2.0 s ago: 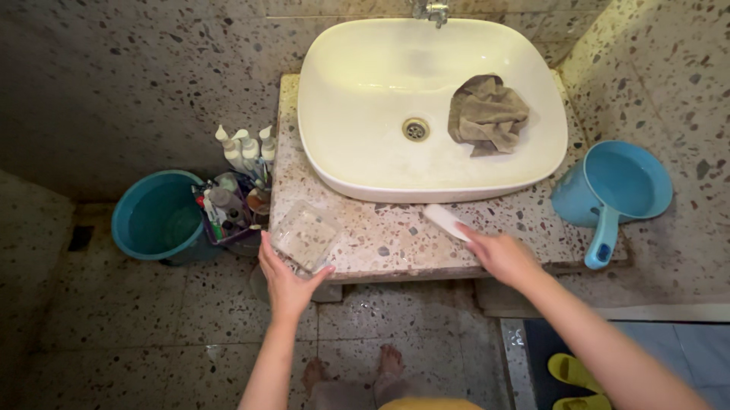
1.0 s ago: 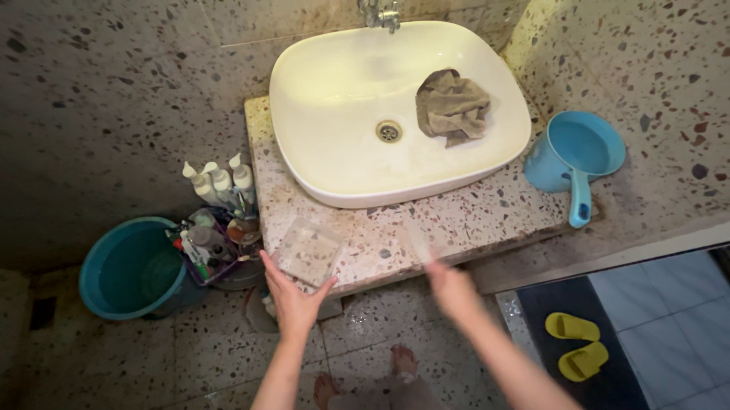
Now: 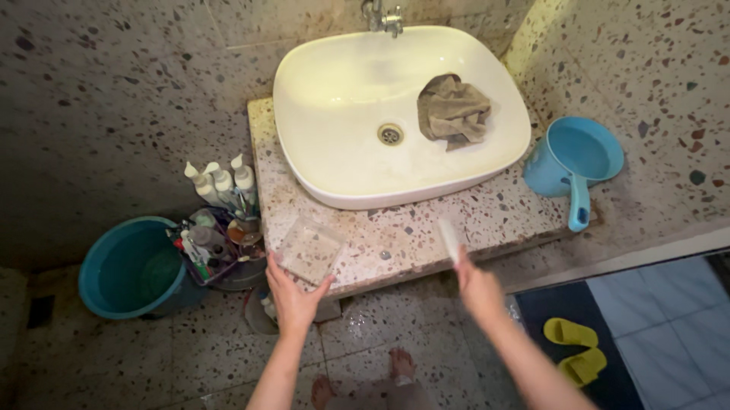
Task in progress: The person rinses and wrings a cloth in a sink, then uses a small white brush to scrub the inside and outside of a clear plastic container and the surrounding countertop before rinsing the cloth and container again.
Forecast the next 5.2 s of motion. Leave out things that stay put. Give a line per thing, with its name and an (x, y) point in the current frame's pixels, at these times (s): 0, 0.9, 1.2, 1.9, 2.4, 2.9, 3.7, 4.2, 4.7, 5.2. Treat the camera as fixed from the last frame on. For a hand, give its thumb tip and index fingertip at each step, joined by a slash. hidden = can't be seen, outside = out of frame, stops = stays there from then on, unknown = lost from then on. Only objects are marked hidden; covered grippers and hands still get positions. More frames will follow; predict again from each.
clear plastic container: (309, 252) (314, 252) (314, 253) (311, 254) (316, 253) (315, 252) (317, 251) (323, 247) (324, 248) (315, 253)
small white scrub brush: (451, 240) (467, 213) (466, 218) (457, 213) (463, 224) (460, 230) (472, 210) (420, 223) (446, 214) (476, 206)
right hand: (461, 264)/(463, 242) (478, 240)/(474, 224) (476, 238)/(473, 217) (477, 243)/(471, 213) (481, 248)/(475, 221) (478, 246)/(471, 220) (486, 231)/(480, 215) (450, 242)/(436, 220) (470, 232)/(469, 224) (497, 225)/(482, 203)

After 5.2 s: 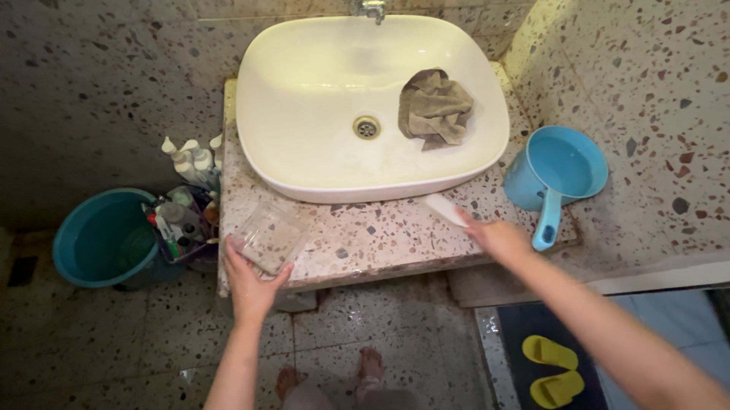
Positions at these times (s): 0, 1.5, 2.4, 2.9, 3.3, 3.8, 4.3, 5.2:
clear plastic container: (270, 238) (274, 232) (278, 232) (274, 230) (255, 229) (247, 239) (251, 240) (241, 259)
small white scrub brush: (449, 211) (409, 252) (333, 223) (295, 238) (352, 223) (367, 234) (329, 216) (295, 195)
left hand: (292, 267)/(226, 236) (300, 259)/(218, 227) (282, 265)/(235, 214) (272, 265)/(238, 203) (261, 263)/(215, 207) (256, 271)/(203, 218) (264, 270)/(208, 223) (256, 289)/(193, 245)
right hand: (468, 233)/(456, 208) (437, 270)/(418, 250) (361, 243)/(348, 219) (320, 240)/(301, 230) (374, 239)/(365, 226) (383, 259)/(371, 235) (348, 242)/(337, 220) (326, 217)/(298, 193)

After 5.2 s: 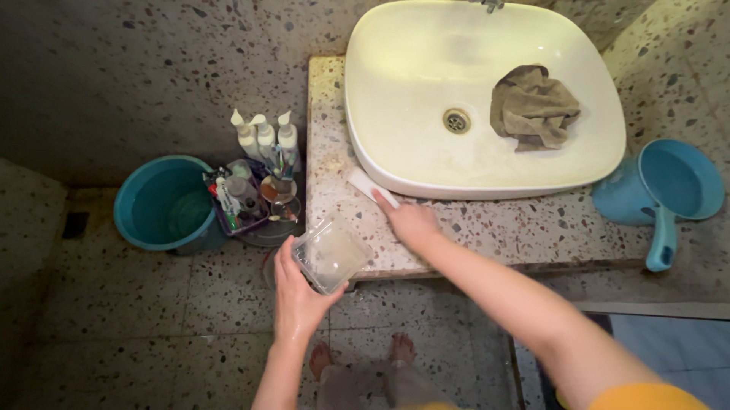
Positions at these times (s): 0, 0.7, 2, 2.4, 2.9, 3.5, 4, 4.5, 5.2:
clear plastic container: (332, 254) (333, 255) (343, 237) (346, 239) (351, 238) (339, 241) (322, 231) (308, 223) (294, 227)
small white scrub brush: (372, 189) (398, 208) (435, 217) (413, 223) (438, 231) (455, 257) (437, 252) (422, 255) (398, 252)
left hand: (344, 286)/(287, 235) (345, 285)/(294, 232) (360, 268)/(294, 225) (366, 269)/(297, 227) (371, 268)/(303, 224) (358, 268)/(290, 230) (344, 259)/(272, 222) (330, 253)/(259, 211) (318, 256)/(247, 213)
right hand: (402, 215)/(376, 187) (427, 235)/(399, 210) (455, 240)/(442, 227) (433, 252)/(420, 230) (456, 257)/(442, 234) (468, 277)/(450, 253) (457, 275)/(438, 251) (451, 277)/(429, 257) (427, 266)/(404, 254)

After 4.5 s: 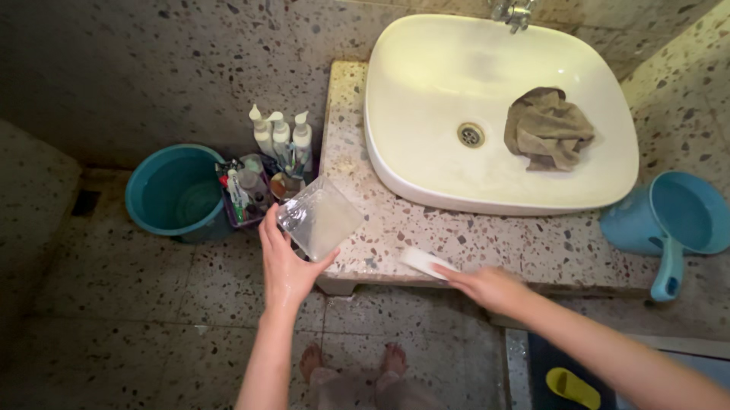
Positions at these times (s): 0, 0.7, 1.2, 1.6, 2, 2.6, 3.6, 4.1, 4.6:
clear plastic container: (321, 218) (307, 219) (297, 221) (308, 214) (339, 230) (374, 233) (340, 227) (325, 226) (298, 224)
small white scrub brush: (428, 263) (404, 258) (413, 255) (353, 259) (520, 298) (556, 301) (396, 283) (400, 290) (430, 286)
left hand: (338, 249)/(275, 201) (327, 251)/(263, 201) (315, 254)/(252, 203) (325, 251)/(264, 195) (351, 263)/(302, 204) (382, 271)/(336, 207) (351, 268)/(303, 203) (330, 264)/(286, 193) (302, 262)/(256, 190)
right hand: (455, 288)/(435, 266) (432, 275)/(410, 261) (444, 271)/(415, 258) (376, 285)/(360, 261) (507, 319)/(505, 322) (533, 321)/(529, 326) (406, 314)/(412, 319) (398, 316)/(404, 320) (417, 313)/(419, 320)

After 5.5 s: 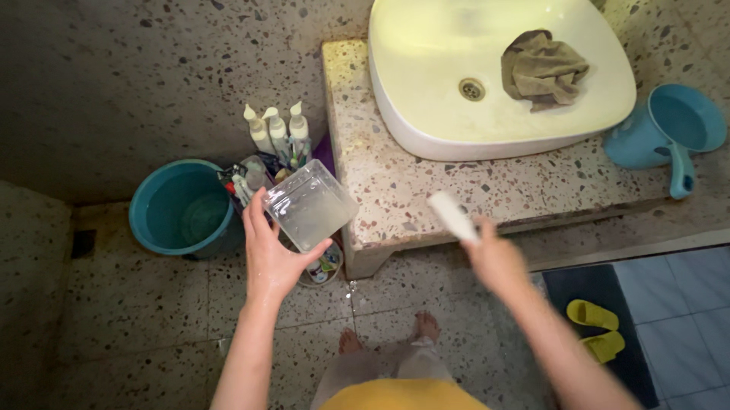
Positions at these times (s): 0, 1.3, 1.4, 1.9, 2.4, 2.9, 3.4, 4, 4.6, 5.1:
clear plastic container: (310, 206) (325, 203) (323, 197) (317, 185) (312, 185) (314, 194) (319, 206) (345, 221) (346, 226) (339, 229)
small white scrub brush: (454, 218) (450, 210) (415, 220) (376, 228) (368, 217) (385, 190) (396, 182) (406, 187) (398, 166) (403, 167)
left hand: (329, 241)/(262, 187) (347, 235)/(275, 185) (346, 231)/(274, 180) (337, 222)/(270, 162) (330, 222)/(267, 165) (327, 231)/(270, 171) (333, 239)/(279, 182) (352, 255)/(309, 196) (355, 258)/(307, 201) (348, 260)/(302, 204)
right hand: (466, 240)/(478, 223) (472, 224)/(470, 218) (435, 233)/(434, 225) (398, 243)/(402, 234) (380, 233)/(390, 227) (396, 212)/(408, 206) (405, 202)/(418, 201) (414, 206)/(424, 205) (412, 191)/(418, 182) (411, 191)/(423, 184)

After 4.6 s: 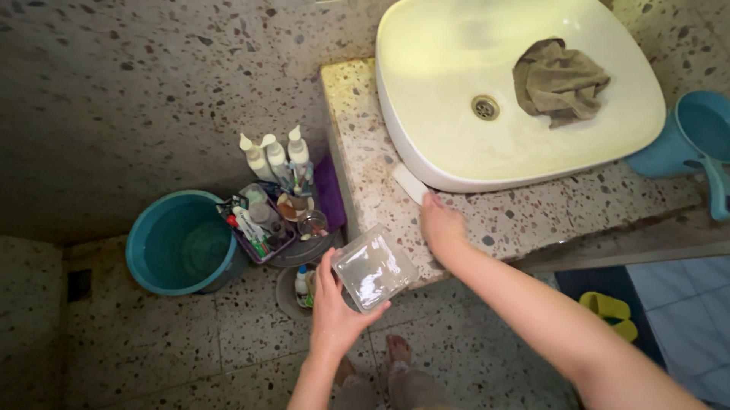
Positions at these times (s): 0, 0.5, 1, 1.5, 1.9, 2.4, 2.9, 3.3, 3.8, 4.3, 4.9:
clear plastic container: (374, 269) (368, 273) (363, 274) (396, 267) (410, 257) (427, 225) (371, 177) (340, 145) (310, 127) (291, 138) (290, 143)
small white scrub brush: (413, 186) (419, 187) (447, 201) (482, 215) (478, 222) (441, 227) (393, 178) (389, 127) (399, 77) (386, 86) (426, 93)
left hand: (387, 303)/(330, 245) (381, 307)/(325, 250) (378, 309)/(321, 250) (409, 301)/(350, 243) (422, 293)/(368, 232) (422, 263)/(389, 195) (368, 217)/(336, 140) (334, 180)/(306, 114) (307, 158)/(281, 98) (287, 162)/(273, 108) (283, 168)/(275, 115)
right hand: (430, 211)/(436, 201) (430, 212)/(442, 204) (461, 223)/(472, 216) (501, 235)/(512, 221) (494, 248)/(491, 227) (470, 233)/(455, 219) (426, 191)/(411, 173) (395, 165)/(401, 138) (388, 102)/(407, 87) (362, 112)/(383, 104) (388, 112)/(418, 103)

